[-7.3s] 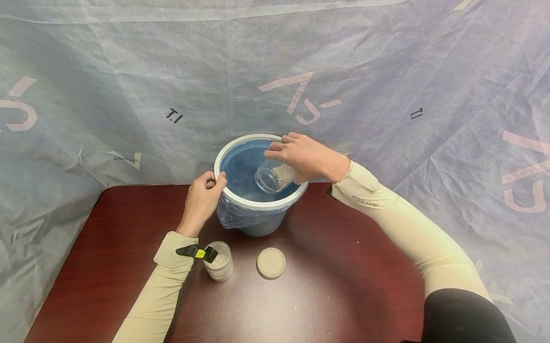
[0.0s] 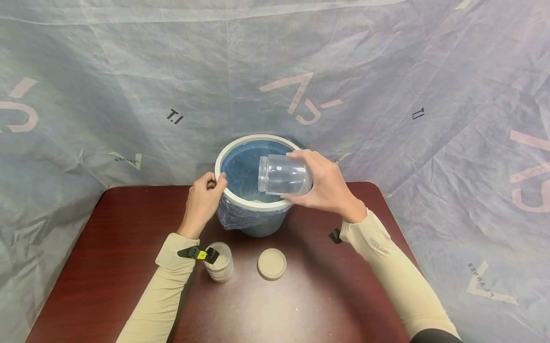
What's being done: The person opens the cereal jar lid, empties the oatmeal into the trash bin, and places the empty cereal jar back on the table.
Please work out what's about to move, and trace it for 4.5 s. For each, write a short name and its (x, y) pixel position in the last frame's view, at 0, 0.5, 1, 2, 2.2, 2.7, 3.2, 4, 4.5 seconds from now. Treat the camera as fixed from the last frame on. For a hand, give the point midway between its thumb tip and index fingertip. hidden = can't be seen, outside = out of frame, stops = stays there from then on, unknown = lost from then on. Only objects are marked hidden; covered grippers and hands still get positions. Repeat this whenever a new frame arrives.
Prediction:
clear plastic cereal jar: (285, 175) (292, 175) (298, 183) (317, 198) (317, 200) (322, 209) (324, 217) (331, 231) (330, 238)
right hand: (287, 177) (296, 178) (301, 185) (316, 198) (317, 200) (320, 210) (323, 218) (329, 232) (328, 238)

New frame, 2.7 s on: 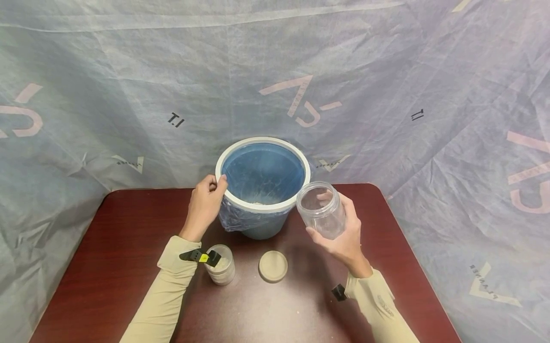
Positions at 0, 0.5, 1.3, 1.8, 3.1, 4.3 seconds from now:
clear plastic cereal jar: (321, 210) (324, 218) (331, 232) (331, 239) (329, 246) (328, 247)
right hand: (320, 210) (323, 219) (329, 233) (329, 239) stops

